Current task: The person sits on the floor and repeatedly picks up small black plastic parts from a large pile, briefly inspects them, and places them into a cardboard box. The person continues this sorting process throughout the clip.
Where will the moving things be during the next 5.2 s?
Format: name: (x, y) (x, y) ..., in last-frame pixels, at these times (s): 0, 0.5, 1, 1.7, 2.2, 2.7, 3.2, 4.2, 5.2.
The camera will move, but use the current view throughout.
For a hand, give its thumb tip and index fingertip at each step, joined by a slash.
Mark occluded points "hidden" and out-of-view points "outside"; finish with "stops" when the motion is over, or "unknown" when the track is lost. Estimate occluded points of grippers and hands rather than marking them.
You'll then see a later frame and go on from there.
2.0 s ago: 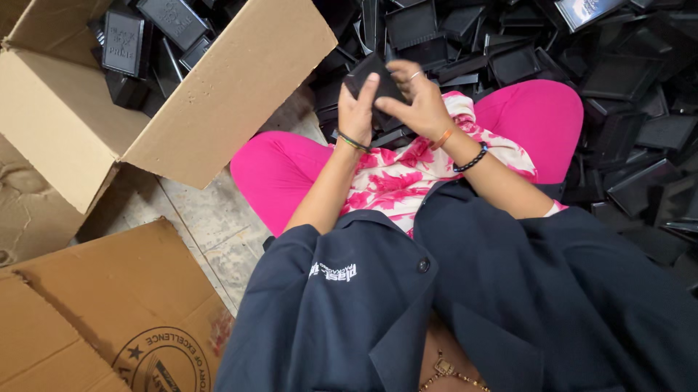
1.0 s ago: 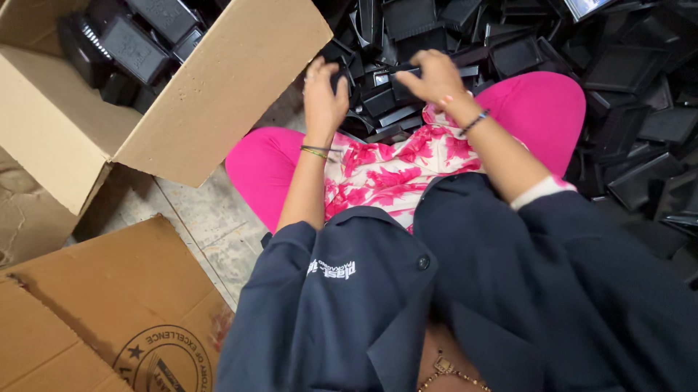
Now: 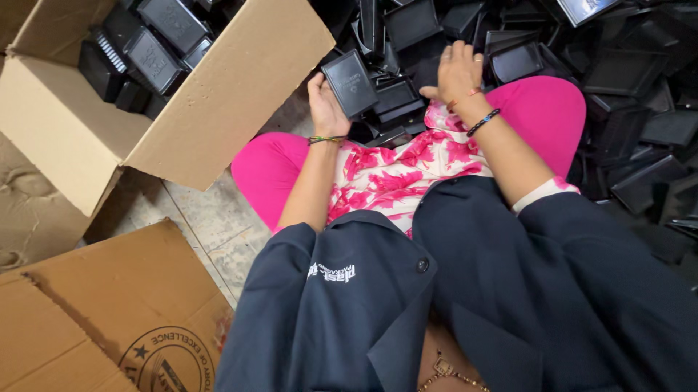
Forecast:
black embossed plastic lid: (350, 83) (351, 101) (380, 103) (377, 101) hidden hidden hidden hidden hidden
black ribbed plastic tray: hidden (432, 81) (392, 75) (377, 93) hidden hidden hidden hidden hidden
black plastic lid: hidden hidden hidden hidden hidden (366, 33) (359, 97) (283, 55) hidden
black ribbed plastic tray: hidden hidden hidden hidden hidden (430, 75) (399, 63) (285, 48) hidden
left hand: (323, 68)/(346, 64) (321, 81)/(360, 71) (360, 68)/(388, 61) (356, 82)/(357, 81) (259, 43)/(229, 28) (387, 47)/outside (317, 65)/(356, 55) (281, 57)/(255, 62) (345, 66)/(356, 49)
right hand: (420, 90)/(449, 46) (429, 97)/(432, 71) (393, 89)/(397, 67) (388, 113)/(392, 102) (425, 50)/(425, 23) (431, 100)/(444, 72) (398, 79)/(412, 57) (391, 99)/(401, 73) (404, 85)/(407, 66)

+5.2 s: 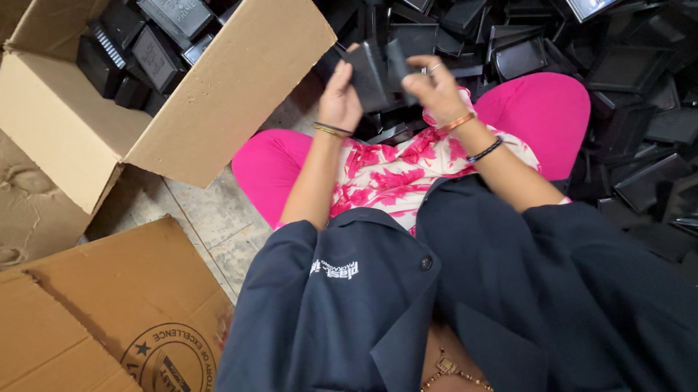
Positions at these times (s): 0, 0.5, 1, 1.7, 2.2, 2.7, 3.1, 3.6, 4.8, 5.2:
black plastic lid: (368, 76) (361, 93) (370, 96) hidden hidden hidden hidden hidden hidden hidden
black ribbed plastic tray: (401, 72) (377, 90) (374, 99) hidden hidden hidden hidden hidden hidden hidden
black plastic lid: hidden hidden hidden hidden hidden (368, 109) (368, 108) (368, 106) (331, 82) hidden
black ribbed plastic tray: hidden hidden hidden (396, 80) (440, 75) (391, 80) (378, 86) (375, 104) (333, 72) hidden
left hand: (346, 62)/(358, 45) (331, 66)/(361, 54) (372, 95)/(360, 82) (255, 40)/(210, 29) (326, 26)/(301, 26) (359, 97)/(356, 69) (335, 70)/(369, 64) (340, 70)/(368, 77) (303, 65)/(291, 75) (316, 79)/(310, 66)
right hand: (406, 82)/(410, 62) (376, 114)/(383, 81) (376, 124)/(389, 81) (385, 97)/(383, 51) (438, 97)/(450, 71) (393, 105)/(403, 72) (381, 105)/(387, 80) (377, 138)/(383, 98) (394, 104)/(397, 79) (449, 74)/(454, 63)

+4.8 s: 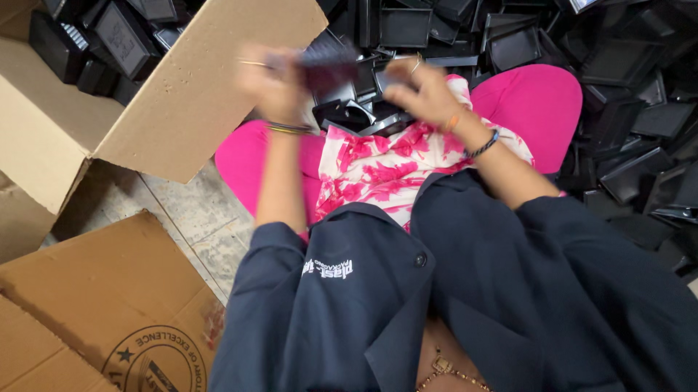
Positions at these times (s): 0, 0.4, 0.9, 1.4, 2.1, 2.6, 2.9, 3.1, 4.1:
black plastic lid: hidden hidden hidden (352, 69) (351, 94) (359, 87) (357, 73) (357, 83) hidden
black ribbed plastic tray: hidden (442, 62) (446, 72) (477, 59) (373, 80) (373, 90) (371, 84) (363, 86) hidden
left hand: (295, 53)/(281, 63) (308, 67)/(300, 54) (337, 59)/(300, 59) (341, 77)/(326, 68) (304, 57)/(343, 40) (326, 65)/(347, 42) (368, 72)/(350, 41) (359, 71)/(346, 39) (426, 31)/outside
right hand: (390, 95)/(394, 69) (444, 64)/(450, 52) (447, 76)/(454, 61) (455, 74)/(472, 57) (372, 111)/(380, 73) (372, 121)/(377, 83) (369, 123)/(376, 88) (382, 100)/(377, 74) outside

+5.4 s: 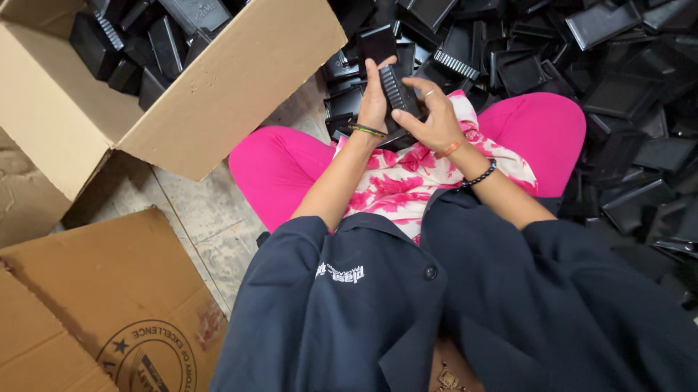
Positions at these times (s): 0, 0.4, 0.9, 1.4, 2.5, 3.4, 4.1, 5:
black ribbed plastic tray: (458, 54) (458, 54) (449, 55) (484, 58) (383, 88) hidden hidden hidden
black plastic lid: hidden hidden hidden (391, 32) (375, 93) hidden hidden hidden
black plastic lid: hidden hidden hidden hidden hidden hidden (390, 33) (404, 97)
left hand: (366, 60)/(398, 56) (363, 63)/(384, 80) outside (417, 28)/(361, 6) (348, 51)/(388, 56) (348, 47)/(337, 23) (397, 38)/(389, 25) (381, 48)/(418, 56)
right hand: (399, 117)/(408, 87) (399, 123)/(411, 96) (438, 66)/(449, 37) (485, 46)/(494, 18) (385, 121)/(397, 78) unknown

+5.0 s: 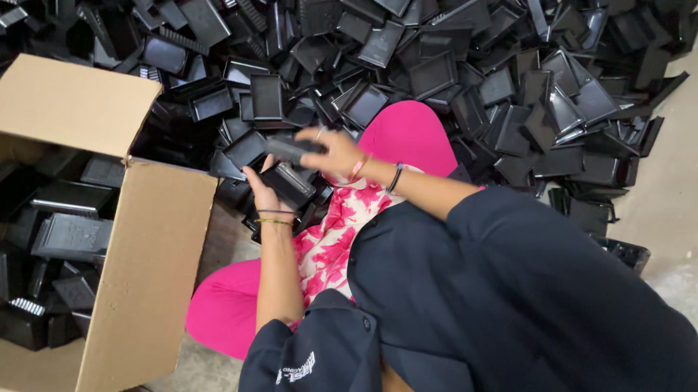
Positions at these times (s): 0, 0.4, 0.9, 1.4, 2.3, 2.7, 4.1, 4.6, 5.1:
black plastic lid: (288, 185) (282, 189) (271, 191) (65, 233) hidden hidden hidden hidden hidden
black ribbed plastic tray: (294, 149) (289, 183) (274, 184) (69, 228) hidden hidden hidden hidden hidden
black plastic lid: hidden hidden hidden hidden hidden (408, 47) (344, 61) hidden hidden
black ribbed plastic tray: hidden hidden hidden hidden (435, 97) (452, 89) (344, 66) hidden hidden
black plastic tray: hidden hidden hidden hidden hidden hidden hidden (525, 44) (507, 66)
left hand: (243, 168)/(275, 152) (240, 178)/(265, 161) (267, 187)/(243, 187) (55, 224)/(24, 255) (443, 52)/(439, 27) (414, 54)/(412, 36) (345, 60)/(312, 47) (310, 69)/(281, 48) (462, 36)/(448, 23)
right hand: (303, 161)/(297, 136) (302, 203)/(292, 179) (302, 192)/(297, 182) (405, 90)/(422, 56) (420, 121)/(435, 100) (451, 106)/(462, 82) (457, 63)/(468, 43) (531, 40)/(536, 31) (479, 95)/(504, 76)

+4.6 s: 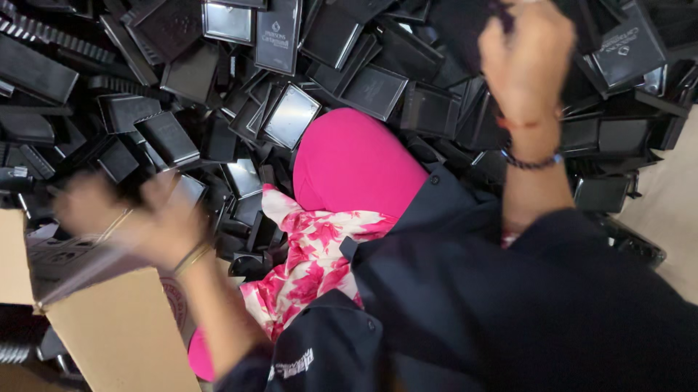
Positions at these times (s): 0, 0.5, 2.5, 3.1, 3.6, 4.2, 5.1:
black plastic tray: (485, 33) (469, 48) hidden hidden hidden hidden hidden
black plastic lid: hidden hidden (283, 135) (273, 133) (230, 179) (212, 255) outside
black ribbed plastic tray: hidden hidden hidden (389, 94) (326, 120) (185, 280) outside
left hand: (167, 178)/(107, 179) outside unknown
right hand: (496, 24)/(503, 7) (431, 100)/(464, 66) (417, 28)/outside (386, 92)/(392, 65) (322, 146)/(330, 109) (204, 292)/(184, 269) (189, 228)/(158, 216)

